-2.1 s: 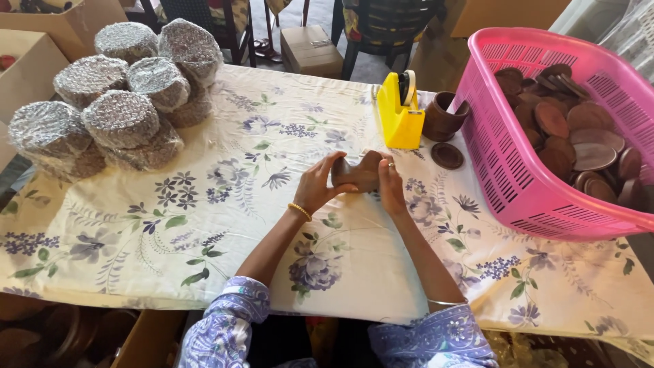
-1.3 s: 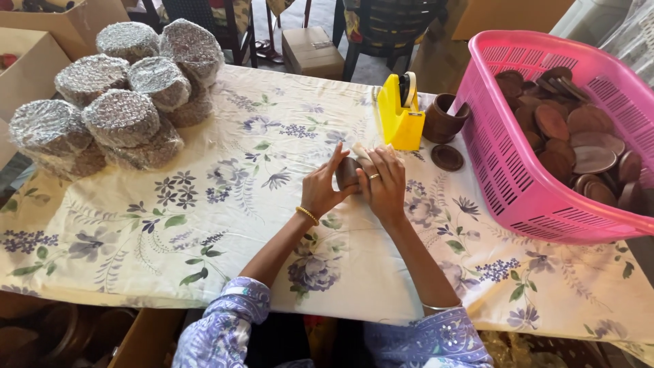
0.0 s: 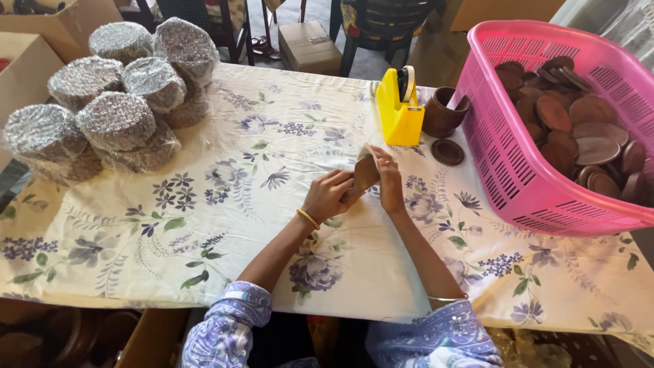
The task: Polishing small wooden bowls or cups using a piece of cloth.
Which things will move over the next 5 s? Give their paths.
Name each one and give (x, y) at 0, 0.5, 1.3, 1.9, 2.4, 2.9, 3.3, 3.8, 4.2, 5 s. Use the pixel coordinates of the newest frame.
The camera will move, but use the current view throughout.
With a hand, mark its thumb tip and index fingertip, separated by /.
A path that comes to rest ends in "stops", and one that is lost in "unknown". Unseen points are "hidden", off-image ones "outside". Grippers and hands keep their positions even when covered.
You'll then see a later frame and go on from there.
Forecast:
dark wooden cup with cut-out sides: (362, 177) (349, 182) (344, 182) (359, 181) (351, 166) (356, 183) (354, 184) (346, 184) (362, 179) (355, 180)
small beige polishing cloth: (368, 155) (369, 167) (371, 177) (372, 184) (336, 185) (369, 175) (373, 169) (361, 172) (380, 188) (377, 184)
left hand: (358, 192)/(353, 188) (354, 192)/(351, 192) (352, 198)/(341, 202) (350, 199)/(341, 203) (347, 192)/(346, 182) (354, 191)/(359, 176) (355, 197)/(348, 172) (355, 192)/(340, 174) (356, 197)/(345, 174) (351, 195)/(340, 178)
right hand: (380, 161)/(369, 148) (356, 173)/(350, 165) (347, 170)/(342, 154) (377, 155)/(362, 155) (323, 192)/(320, 183) (374, 153)/(368, 162) (389, 151)/(382, 160) (359, 161)/(351, 164) (386, 151)/(368, 158) (380, 155)/(364, 160)

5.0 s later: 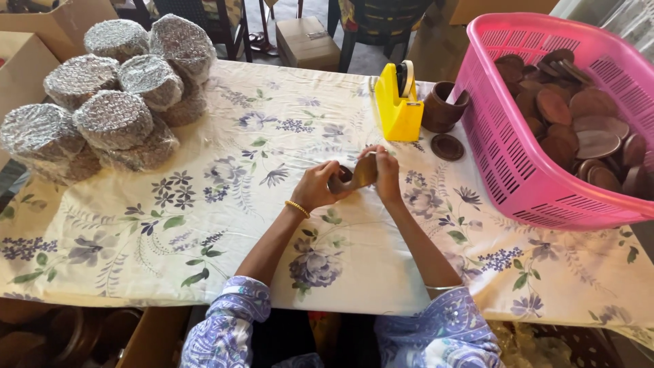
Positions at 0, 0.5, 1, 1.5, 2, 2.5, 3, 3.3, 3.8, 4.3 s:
dark wooden cup with cut-out sides: (355, 175) (355, 163) (354, 176) (361, 164) (361, 171) (339, 163) (360, 174) (366, 163) (365, 183) (345, 165)
small beige polishing cloth: (376, 179) (373, 176) (373, 177) (373, 177) (380, 163) (348, 160) (379, 183) (378, 174) (376, 159) (371, 159)
left hand: (351, 190)/(340, 174) (342, 182)/(335, 170) (347, 192)/(342, 177) (346, 178)/(342, 158) (361, 191)/(351, 188) (350, 189)/(343, 191) (360, 195)/(348, 199) (353, 190)/(352, 193) (357, 196)/(358, 188) (355, 180)/(353, 170)
right hand: (380, 150)/(364, 155) (335, 177)/(335, 158) (379, 149)/(358, 147) (327, 184)/(328, 162) (391, 147)/(367, 152) (343, 172)/(351, 144) (388, 147)/(365, 147) (339, 175)/(337, 162) (379, 150)/(374, 156) (368, 157)/(374, 143)

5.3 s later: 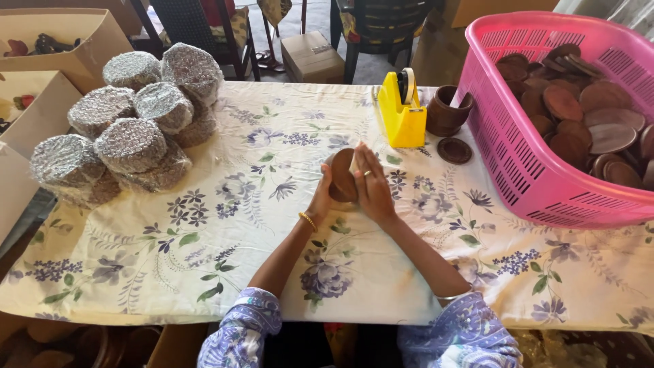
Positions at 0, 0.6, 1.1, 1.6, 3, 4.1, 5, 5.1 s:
dark wooden cup with cut-out sides: (344, 175) (346, 176) (351, 191) (350, 179) (364, 174) (358, 186) (346, 180) (357, 184)
small beige polishing cloth: (355, 165) (362, 171) (349, 169) hidden (338, 179) hidden hidden hidden
left hand: (324, 165)/(345, 159) (366, 206)/(362, 197) (358, 202)/(352, 204) (357, 202)/(354, 202) (356, 196)/(357, 195) (361, 201)/(357, 204) (353, 196)/(351, 197) (355, 200)/(352, 196)
right hand: (357, 170)/(357, 146) (364, 171)/(365, 146) (347, 180)/(338, 169) (363, 171)/(364, 154) (326, 196)/(318, 186) (366, 156)/(361, 154) (355, 164)/(350, 146) (375, 155)/(363, 147)

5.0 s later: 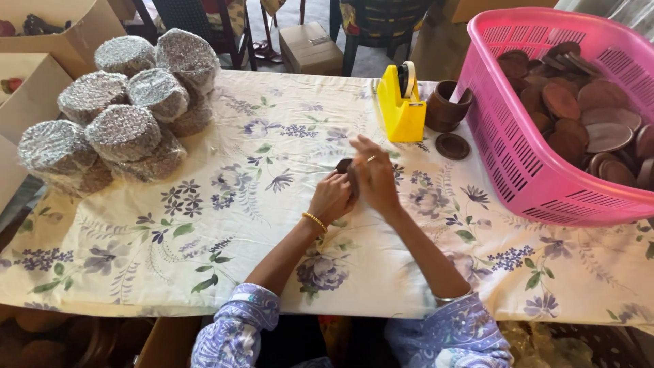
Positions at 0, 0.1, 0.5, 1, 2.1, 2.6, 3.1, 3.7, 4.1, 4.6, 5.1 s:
dark wooden cup with cut-out sides: (347, 174) (358, 178) (352, 179) (351, 175) (341, 167) (348, 169) (338, 164) (335, 168) (354, 179) (343, 179) (353, 182)
small beige polishing cloth: hidden hidden hidden hidden (357, 158) (371, 171) (370, 159) (359, 165) (378, 165) (372, 165) (374, 159)
left hand: (353, 190)/(351, 191) (356, 194)/(352, 190) (353, 196)/(349, 194) (350, 190)/(347, 193) (351, 173)/(338, 140) (358, 177)/(347, 145) (340, 166)/(327, 136) (338, 168)/(330, 137) (365, 202)/(351, 156) (344, 173)/(340, 163) (359, 197)/(349, 180)
right hand: (357, 158)/(352, 139) (377, 149)/(365, 141) (366, 161)/(361, 144) (360, 155)/(352, 144) (361, 165)/(360, 146) (375, 157)/(370, 172) (363, 161)/(364, 150) (354, 168)/(358, 159) (390, 153)/(386, 158) (348, 176)/(343, 167) (378, 152)/(363, 154)

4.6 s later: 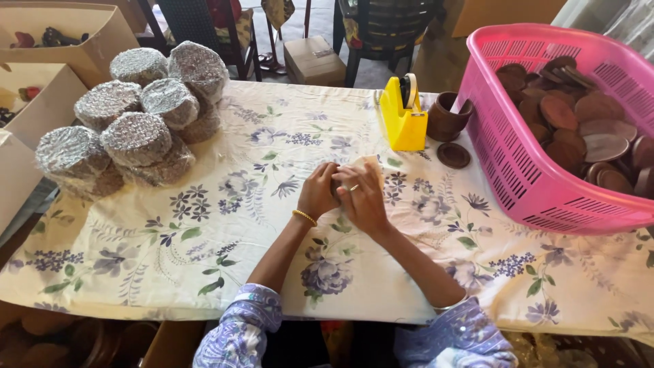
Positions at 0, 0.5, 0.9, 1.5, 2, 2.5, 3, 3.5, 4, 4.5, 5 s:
dark wooden cup with cut-out sides: (340, 184) (351, 187) (340, 188) (349, 178) (358, 183) (346, 188) (362, 191) (343, 186) (351, 182) (346, 190) (360, 183)
small beige polishing cloth: (369, 170) (370, 164) (343, 178) (362, 171) (367, 170) (356, 188) (389, 194) (354, 172) (366, 170) (363, 176) (388, 187)
left hand: (342, 178)/(338, 169) (357, 202)/(347, 185) (347, 192)/(345, 184) (356, 191)/(337, 191) (355, 198)/(345, 198) (354, 196)/(346, 202) (362, 200)/(356, 170) (354, 193)/(345, 178) (360, 198)/(346, 180) (357, 199)/(345, 184) (362, 201)/(348, 185)
right hand: (346, 181)/(341, 172) (375, 157)/(360, 159) (340, 185)/(337, 172) (366, 166)/(361, 155) (378, 156)/(361, 156) (348, 191)/(348, 173) (384, 153)/(379, 176) (347, 177)/(347, 168) (375, 157)/(359, 165) (351, 173)/(357, 176) (393, 153)/(379, 172)

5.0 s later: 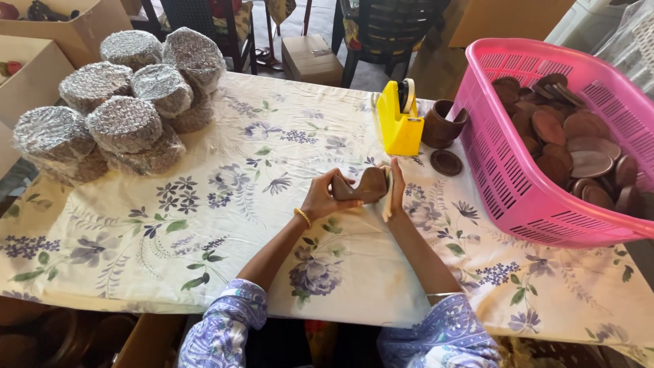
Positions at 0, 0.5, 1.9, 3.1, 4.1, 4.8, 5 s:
dark wooden cup with cut-out sides: (360, 186) (353, 182) (351, 191) (347, 189) (346, 159) (345, 151) hidden
small beige polishing cloth: (387, 192) (373, 198) (360, 175) (370, 157) (367, 143) (340, 163) (349, 154)
left hand: (361, 205)/(347, 187) (355, 202)/(340, 170) (355, 200)/(344, 180) (351, 199)/(353, 172) (340, 163)/(348, 163) (333, 159)/(344, 161) (333, 161)/(344, 153)
right hand: (394, 158)/(379, 176) (386, 173)/(371, 168) (367, 164)/(358, 164) (352, 178)/(344, 160) (346, 163)/(351, 145) (338, 170)/(341, 146) (343, 165)/(344, 146)

